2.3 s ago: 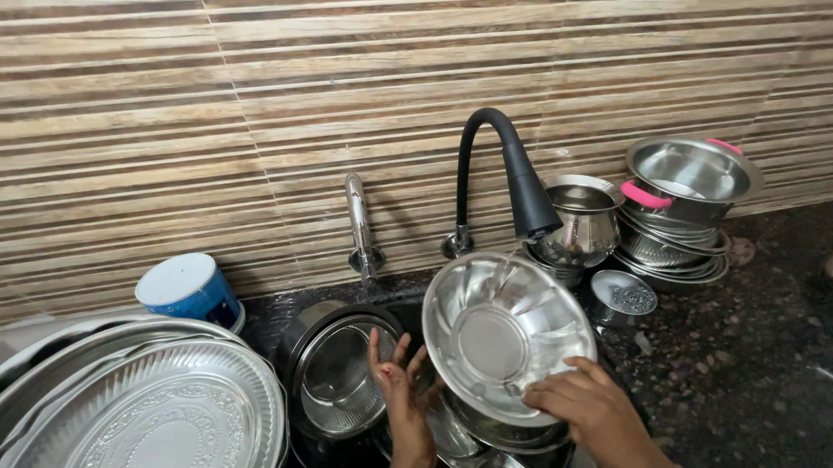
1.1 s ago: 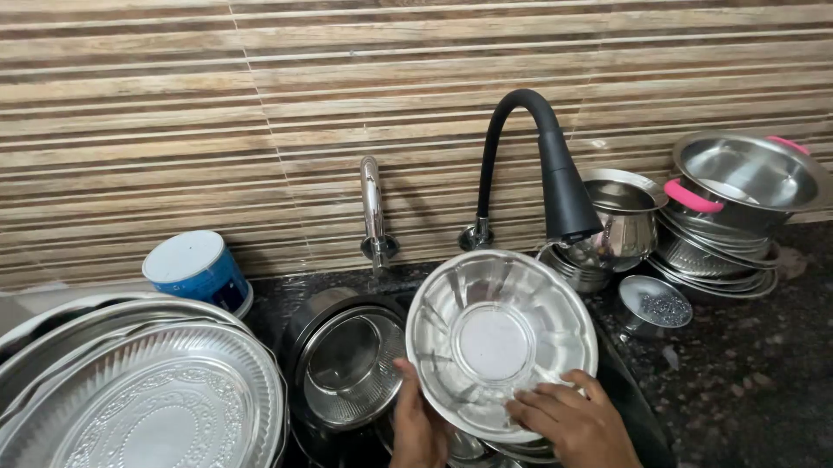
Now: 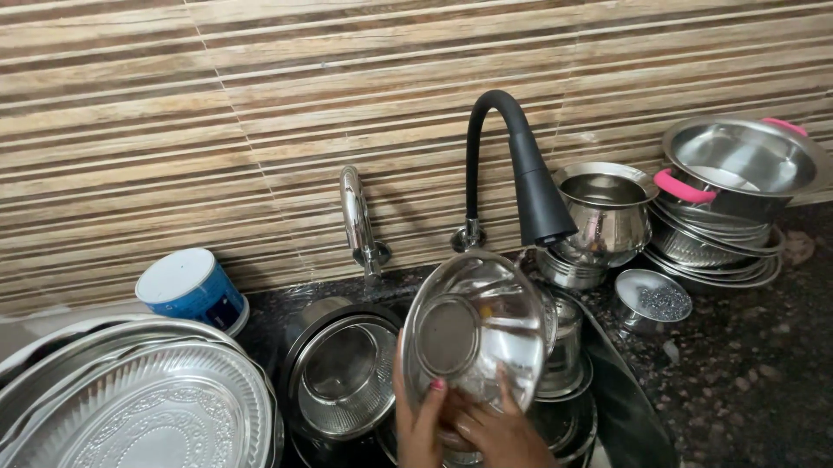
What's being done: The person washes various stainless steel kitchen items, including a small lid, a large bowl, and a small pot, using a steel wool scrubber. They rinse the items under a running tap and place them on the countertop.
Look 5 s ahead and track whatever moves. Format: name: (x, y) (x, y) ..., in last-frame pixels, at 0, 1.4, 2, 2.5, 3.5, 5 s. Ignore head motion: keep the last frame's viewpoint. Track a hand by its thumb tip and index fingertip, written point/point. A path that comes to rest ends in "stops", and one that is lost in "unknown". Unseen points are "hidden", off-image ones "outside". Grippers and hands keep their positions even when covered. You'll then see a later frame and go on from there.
large fluted steel bowl: (474, 341) (521, 372) (520, 370) (519, 369) (453, 365) (488, 348)
chrome tap handle: (470, 239) (478, 256) stops
left hand: (445, 379)/(398, 335) (456, 412)/(461, 403) unknown
right hand: (466, 428)/(447, 395) (499, 270)/(485, 258) (485, 264)/(474, 258) (482, 326)/(474, 325) (544, 361)/(545, 345) (593, 386)/(572, 399)

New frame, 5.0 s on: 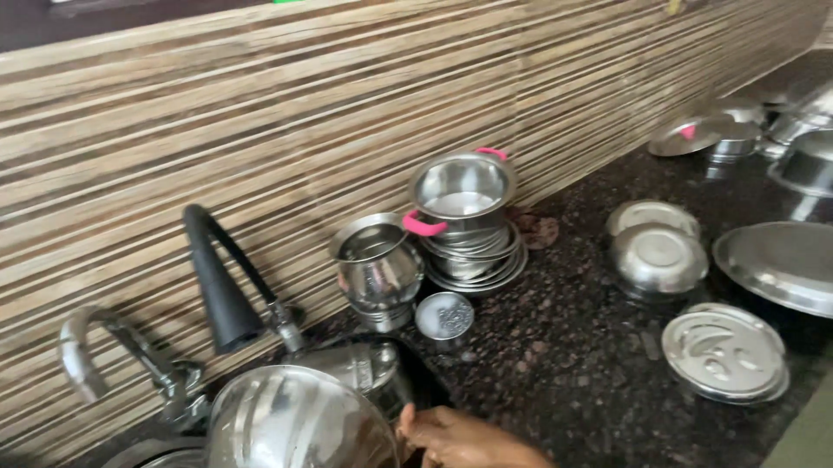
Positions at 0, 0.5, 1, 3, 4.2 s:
large fluted steel bowl: (302, 426) (628, 267) (724, 239) (768, 121) (779, 134)
right hand: (403, 421)/(400, 438) (661, 291)/(636, 294) (768, 263)/(760, 273) outside (815, 270)/(775, 255)

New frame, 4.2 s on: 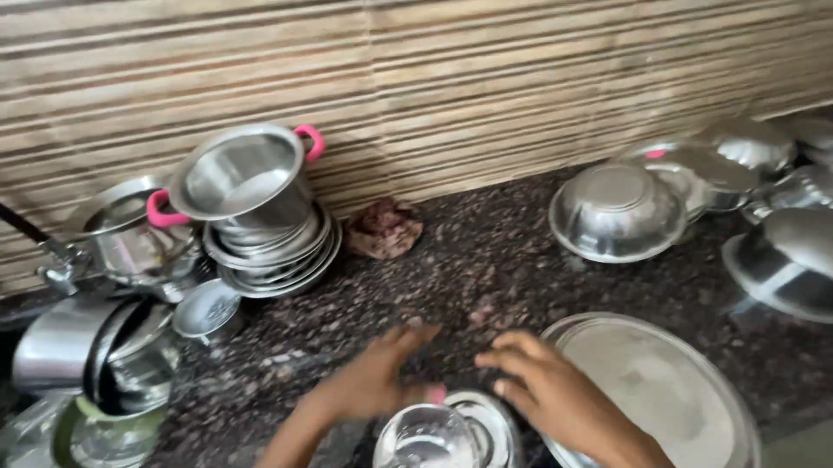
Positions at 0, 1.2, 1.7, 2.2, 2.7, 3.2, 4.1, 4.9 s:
stack of embossed steel lids: (442, 437) (488, 311) (599, 250) (687, 231) stops
wide steel plate: (651, 390) (648, 380) (640, 345) (635, 325) (734, 221) (727, 192) (797, 155) (797, 155)
small steel bowl with stamped base: hidden hidden hidden hidden hidden (642, 358) (626, 358) (688, 182)
left hand: (439, 399)/(437, 323) (481, 359)/(483, 303) (593, 295)/(579, 229) (620, 255)/(624, 206) (603, 234)/(601, 227) (602, 345)/(611, 329) (624, 378)/(619, 333) (700, 202)/(632, 166)
right hand: (502, 385)/(482, 351) (539, 349)/(539, 291) unknown

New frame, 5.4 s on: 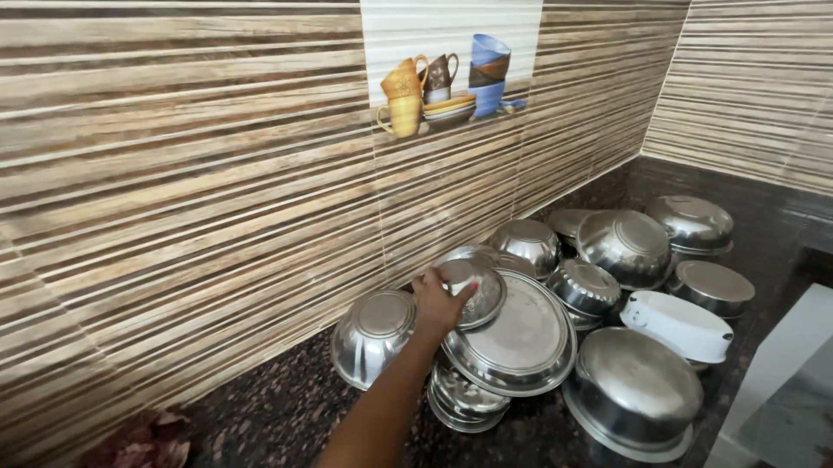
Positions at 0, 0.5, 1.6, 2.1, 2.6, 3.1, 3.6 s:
small steel bowl with stamped base: (469, 290) (466, 265) hidden hidden hidden hidden hidden
left hand: (475, 289)/(440, 274) (444, 350)/(431, 330) unknown

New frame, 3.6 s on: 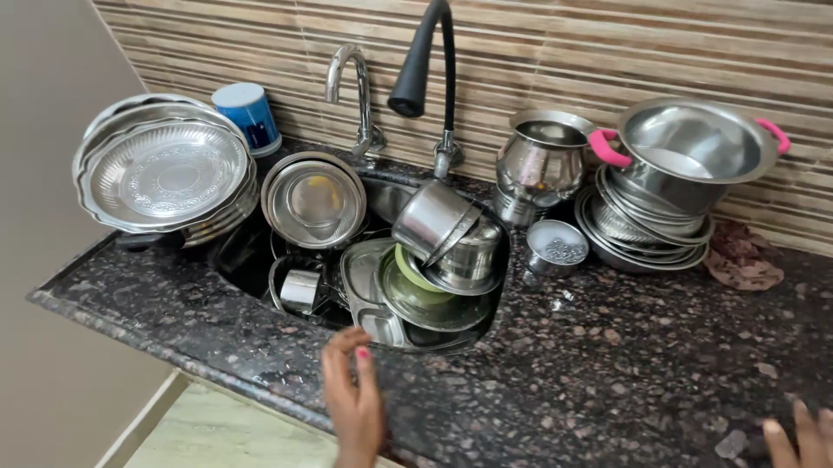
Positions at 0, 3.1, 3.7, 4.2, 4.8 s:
small steel soap cup: (556, 247) (479, 302) (485, 306) stops
steel wool scrubber: (560, 250) (514, 332) (523, 330) (561, 328) (559, 311)
small steel pot: (432, 220) (432, 220) (432, 212) (392, 227) (385, 275)
left hand: (364, 349)/(371, 340) (243, 104)/(291, 143) (412, 234)/(446, 222) (384, 235)/(397, 220) (341, 212)/(365, 233)
right hand: (757, 429)/(759, 401) (503, 328)/(512, 317) (516, 345)/(532, 321) (564, 333)/(571, 326) (569, 314)/(560, 298)

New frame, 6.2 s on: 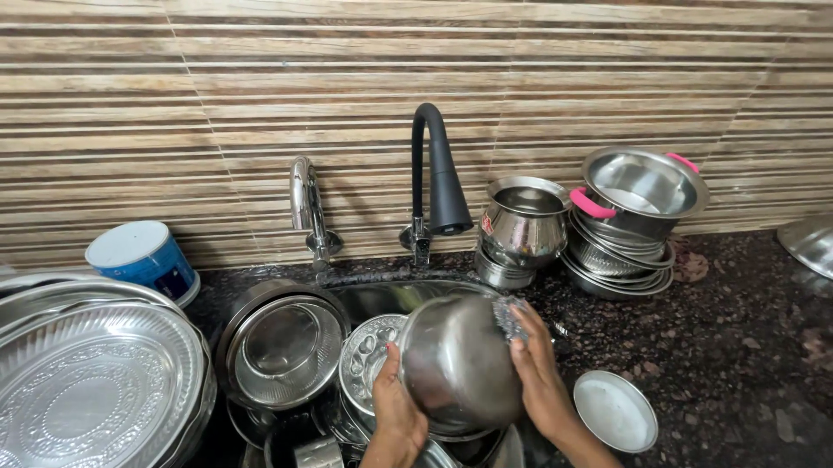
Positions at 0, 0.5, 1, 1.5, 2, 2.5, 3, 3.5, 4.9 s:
steel wool scrubber: (509, 317) (469, 321) (464, 382) (467, 367) (470, 353) (447, 382) (435, 317) (463, 320) (511, 325)
small steel pot: (462, 363) (472, 373) (474, 352) (474, 349) (424, 321) (423, 336) (448, 365) (457, 373) (470, 370)
left hand: (388, 344)/(426, 339) (399, 356)/(454, 350) (387, 358)/(448, 348) (385, 341)/(427, 333) (358, 356)/(384, 334) (358, 355)/(389, 331) (371, 347)/(427, 338) (402, 348)/(429, 370) (445, 358)/(456, 367)
right hand: (513, 348)/(504, 316) (461, 335)/(458, 309) (453, 420)/(442, 387) (535, 329)/(508, 324) (468, 383)/(484, 335) (476, 411)/(427, 393) (440, 343)/(424, 311) (465, 330)/(454, 304) (513, 338)/(505, 323)

